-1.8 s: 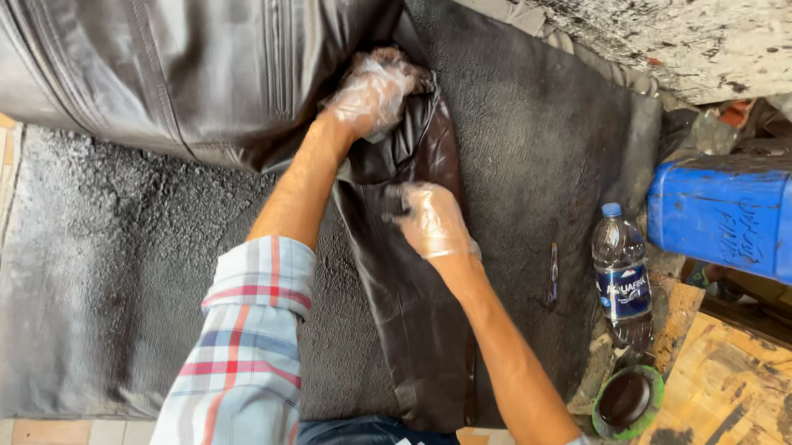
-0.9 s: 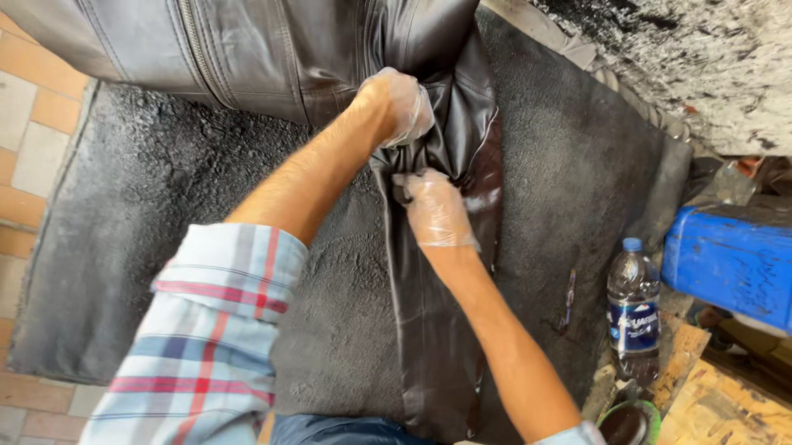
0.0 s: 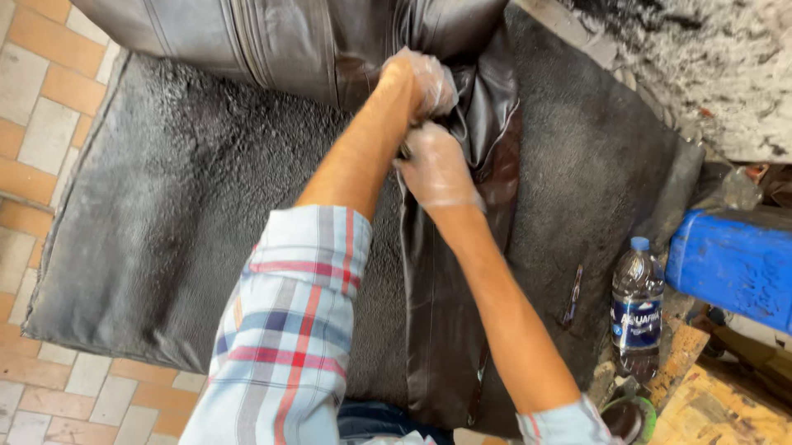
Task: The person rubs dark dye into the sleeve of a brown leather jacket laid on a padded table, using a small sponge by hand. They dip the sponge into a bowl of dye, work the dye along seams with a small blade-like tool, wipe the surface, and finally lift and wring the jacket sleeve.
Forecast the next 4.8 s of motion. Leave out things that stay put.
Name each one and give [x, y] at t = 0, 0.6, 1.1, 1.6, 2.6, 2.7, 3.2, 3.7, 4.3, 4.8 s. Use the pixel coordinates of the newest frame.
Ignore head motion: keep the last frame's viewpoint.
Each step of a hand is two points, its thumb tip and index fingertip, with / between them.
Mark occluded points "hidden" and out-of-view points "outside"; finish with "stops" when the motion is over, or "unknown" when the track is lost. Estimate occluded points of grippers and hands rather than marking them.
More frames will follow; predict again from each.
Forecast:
brown leather jacket: [476, 142] [457, 168] [451, 173] [439, 189] [434, 236] [433, 239] [440, 239] [441, 241] [450, 252] [452, 255]
small dark sponge: [407, 146] [406, 244] [409, 292] [416, 344] [419, 407] [421, 386] [412, 399] [416, 410] [479, 435] [473, 420]
left hand: [416, 116]/[432, 110] [417, 105]/[437, 108] [411, 108]/[431, 110] [413, 102]/[419, 110] [369, 359]/[404, 342] [378, 379]/[411, 365] [394, 387]/[413, 370] [395, 398]/[414, 377] [394, 395]/[414, 379] [392, 386]/[412, 373]
right hand: [407, 166]/[404, 157] [407, 245]/[400, 224] [402, 295]/[403, 275] [413, 347]/[418, 337] [416, 411]/[421, 399] [416, 402]/[423, 392] [419, 410]/[425, 399] [418, 420]/[427, 404] [469, 436]/[481, 425] [475, 429]/[477, 414]

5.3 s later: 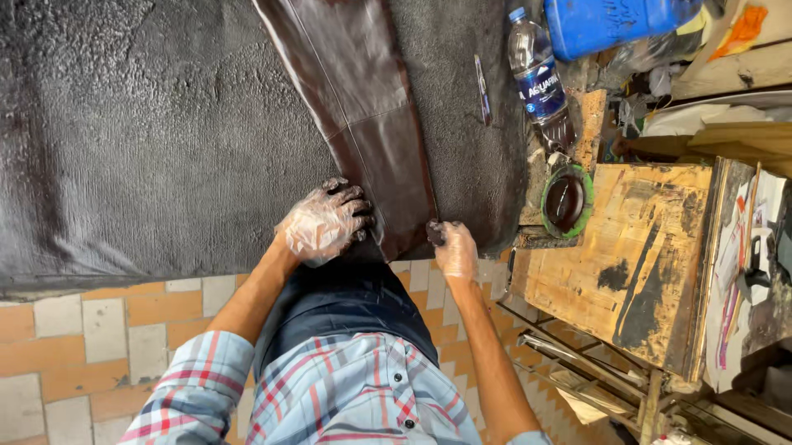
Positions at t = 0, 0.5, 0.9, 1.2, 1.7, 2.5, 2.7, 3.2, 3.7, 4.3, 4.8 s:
brown leather jacket: [365, 99] [349, 92] [352, 96] [352, 96] [348, 96] [336, 70] [341, 73] [339, 80] [345, 85] [348, 91] [353, 84]
small dark sponge: [436, 232] [561, 250] [564, 194] [569, 185] [433, 169] [350, 114] outside outside outside outside outside
left hand: [348, 243]/[367, 221] [358, 259]/[376, 218] [353, 265]/[338, 255] [379, 263]/[390, 263] [401, 237]/[406, 233] [411, 240]/[417, 246] [409, 240]/[417, 247] [397, 247]/[411, 239] [411, 242]/[414, 236] [412, 244]/[419, 247] [411, 243]/[413, 245]
right hand: [444, 240]/[446, 224] [562, 258]/[570, 246] [564, 204]/[578, 187] [565, 192]/[576, 185] [441, 179]/[430, 163] [382, 100]/[372, 106] outside outside outside outside outside

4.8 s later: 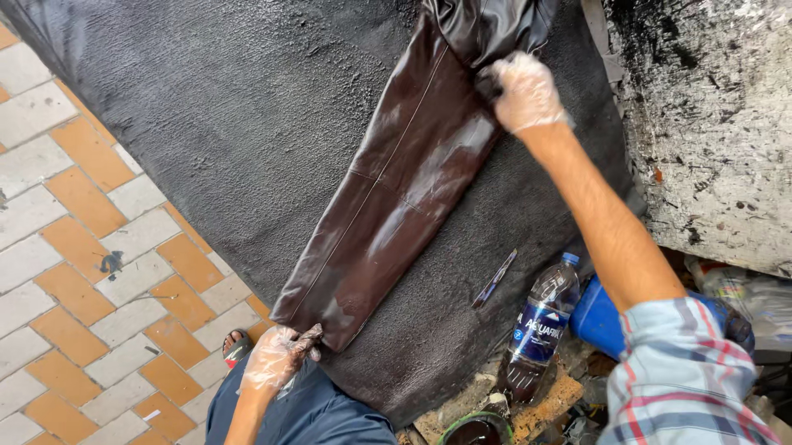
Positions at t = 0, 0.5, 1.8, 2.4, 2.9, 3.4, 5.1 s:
brown leather jacket: [408, 173] [407, 161] [413, 163] [399, 183] [400, 187] [395, 186] [393, 180]
small dark sponge: [489, 84] [461, 141] [318, 210] [369, 260] [443, 168] [444, 174] hidden
left hand: [312, 337]/[312, 341] [313, 335]/[318, 334] [313, 329]/[318, 341] [286, 338]/[304, 332] [286, 345]/[295, 331] [293, 347]/[299, 334] [301, 330]/[303, 352]
right hand: [498, 92]/[483, 76] [475, 148]/[471, 144] [340, 224]/[320, 216] [361, 270]/[358, 253] [434, 179]/[437, 161] [440, 181]/[438, 169] unknown

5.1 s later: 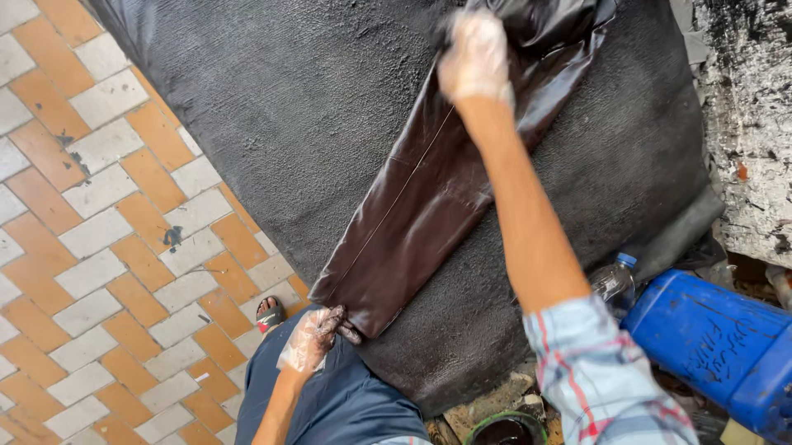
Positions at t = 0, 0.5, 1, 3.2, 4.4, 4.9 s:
brown leather jacket: [439, 167] [439, 163] [433, 181] [439, 193] [418, 205] [419, 207]
small dark sponge: hidden [420, 226] [487, 305] [518, 306] stops
small blue blade tool: [538, 288] [538, 288] [538, 288] [430, 320] [428, 252] [428, 252]
left hand: [339, 313]/[340, 334] [331, 312]/[337, 326] [308, 306]/[313, 305] [377, 230]/[412, 226] [351, 223]/[384, 219] [354, 222]/[386, 219]

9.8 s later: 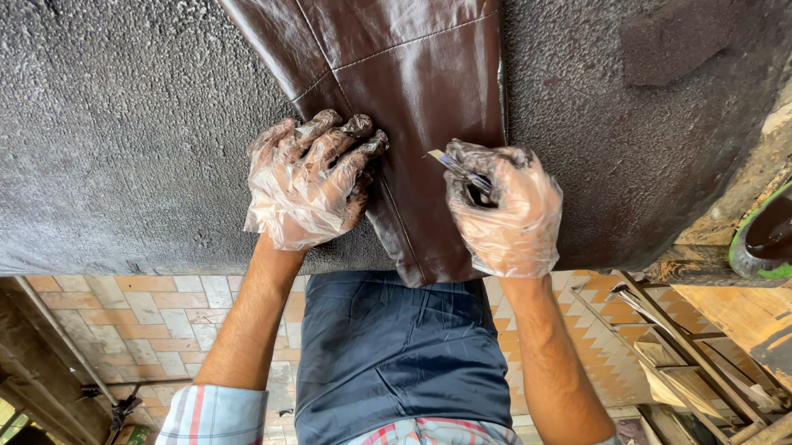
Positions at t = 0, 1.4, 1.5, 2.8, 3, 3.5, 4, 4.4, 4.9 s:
small blue blade tool: [455, 168] [443, 165] stops
right hand: [452, 178]/[465, 153] [460, 191]/[454, 160] [460, 193]/[454, 161] [452, 189]/[449, 162] [454, 188]/[455, 161] [453, 190]/[453, 163] [452, 189]/[450, 164] [452, 190]/[453, 165] [451, 185]/[456, 163]

